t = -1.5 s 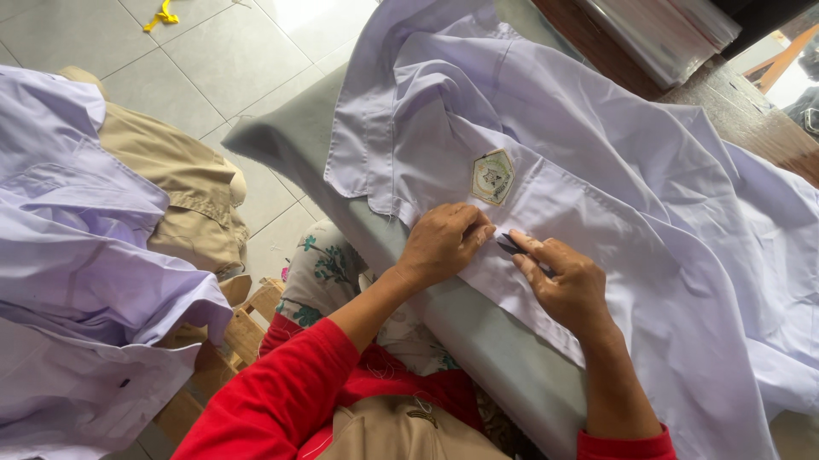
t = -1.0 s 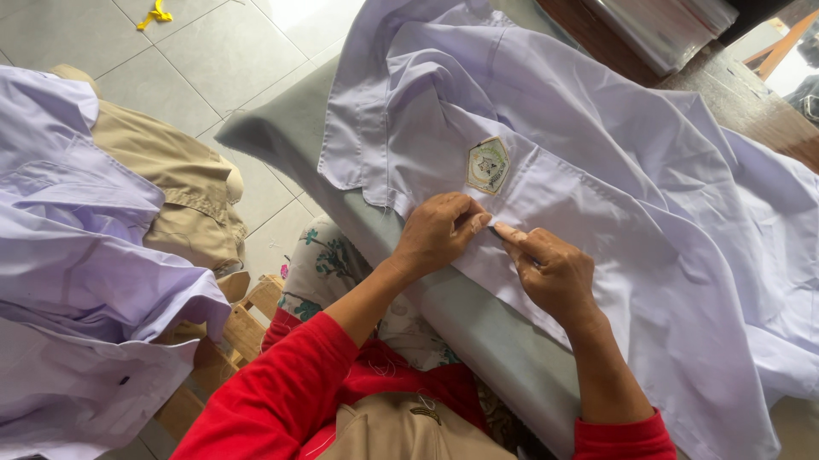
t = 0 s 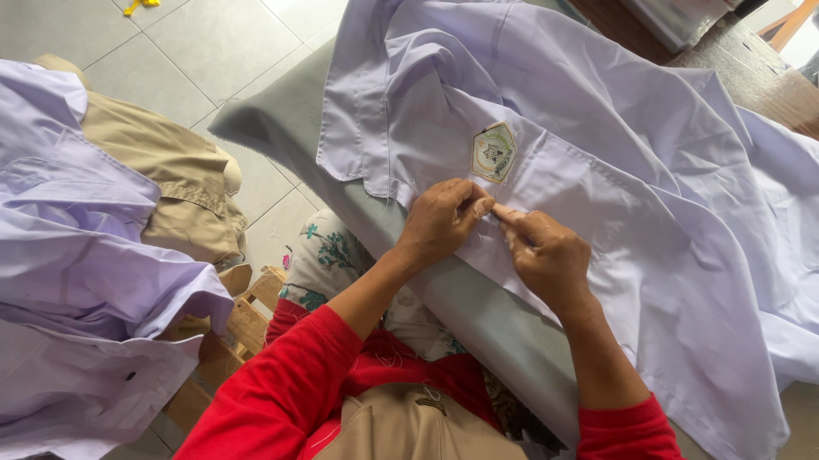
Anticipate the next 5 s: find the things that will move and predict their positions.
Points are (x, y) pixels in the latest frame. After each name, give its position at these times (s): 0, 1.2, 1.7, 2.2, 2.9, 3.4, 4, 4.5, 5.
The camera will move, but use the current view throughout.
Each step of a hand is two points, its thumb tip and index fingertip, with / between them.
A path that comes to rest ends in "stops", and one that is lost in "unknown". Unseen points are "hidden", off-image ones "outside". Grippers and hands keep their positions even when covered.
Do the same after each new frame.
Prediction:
lavender shirt with pocket badge: (603, 180) (587, 183) (579, 184) (579, 182) (579, 181) (577, 179) (573, 180) (581, 182) (568, 176)
black thread snips: (500, 218) (469, 178) (408, 207) (402, 207) (394, 209) (392, 208) (423, 190) (434, 185) (366, 173)
left hand: (489, 208)/(485, 211) (375, 196)/(370, 197) (373, 197)/(366, 199) (376, 195)/(370, 199) (375, 192)/(374, 193) (374, 190)/(373, 192) (302, 250)/(294, 270) (347, 182)/(333, 190) (343, 176)/(320, 151)
right hand: (509, 230)/(500, 216) (465, 200)/(464, 172) (405, 221)/(400, 202) (399, 213)/(394, 208) (392, 218)/(385, 209) (394, 220)/(387, 207) (409, 206)/(411, 177) (420, 200)/(421, 183) (367, 186)/(361, 177)

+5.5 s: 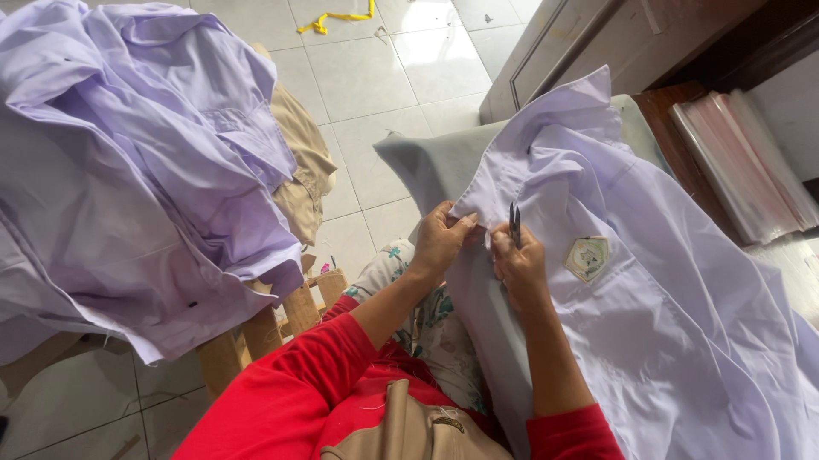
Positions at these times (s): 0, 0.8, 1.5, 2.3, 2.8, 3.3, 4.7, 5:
lavender shirt with pocket badge: (660, 289) (663, 289) (664, 291) (674, 277) (666, 276) (666, 276) (657, 276) (657, 278)
left hand: (479, 223)/(477, 217) (488, 221)/(483, 216) (487, 225)/(483, 216) (453, 202)/(450, 200) (481, 215)/(477, 214) (487, 218)/(483, 214) (492, 219)/(490, 213) (495, 223)/(494, 217)
right hand: (494, 242)/(492, 247) (504, 245)/(508, 252) (497, 244)/(505, 240) unknown

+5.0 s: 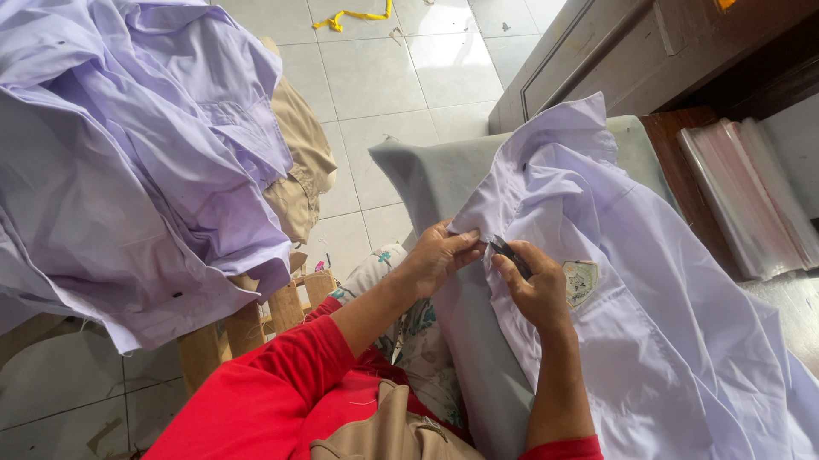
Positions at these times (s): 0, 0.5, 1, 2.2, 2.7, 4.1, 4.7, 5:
black thread snips: (512, 257) (510, 258) (507, 255) (533, 262) (509, 258) (524, 247) stops
left hand: (481, 241)/(481, 234) (482, 243)/(484, 236) (486, 241)/(483, 236) (474, 245)/(479, 240) (473, 251)/(473, 253) (497, 234)/(504, 223) (499, 244)/(512, 232) (498, 245)/(512, 234)
right hand: (494, 263)/(499, 258) (496, 265)/(499, 261) (493, 265)/(499, 258) (504, 255)/(501, 273) (478, 252)/(482, 247) (514, 255)/(519, 249) (513, 255)/(511, 255) (514, 255)/(511, 255)

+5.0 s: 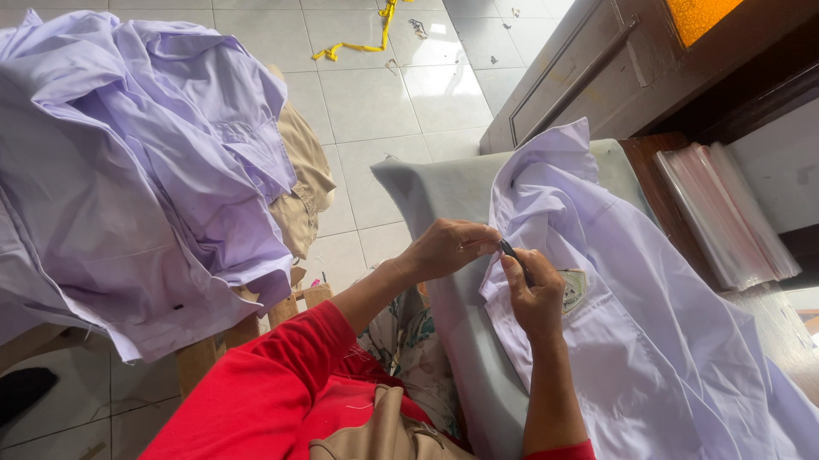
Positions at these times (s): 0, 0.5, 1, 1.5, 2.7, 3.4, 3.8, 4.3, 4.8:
black thread snips: (513, 258) (528, 249) (528, 265) (501, 284) (523, 288) (530, 283) (517, 289) (530, 289) (517, 301)
left hand: (494, 254)/(506, 244) (473, 242)/(480, 244) (392, 233)/(389, 216) (460, 282)/(463, 284) (468, 264)/(447, 244) (499, 292)/(498, 290) (489, 287)/(491, 277) (488, 283)/(490, 280) (486, 292)/(484, 280)
right hand: (508, 264)/(505, 264) (526, 262)/(516, 263) (505, 266)/(504, 262) (493, 293)/(497, 273) (512, 295)/(506, 282) (513, 289)/(507, 294) (506, 297)/(501, 297) (512, 298)/(509, 302) (495, 309)/(491, 310)

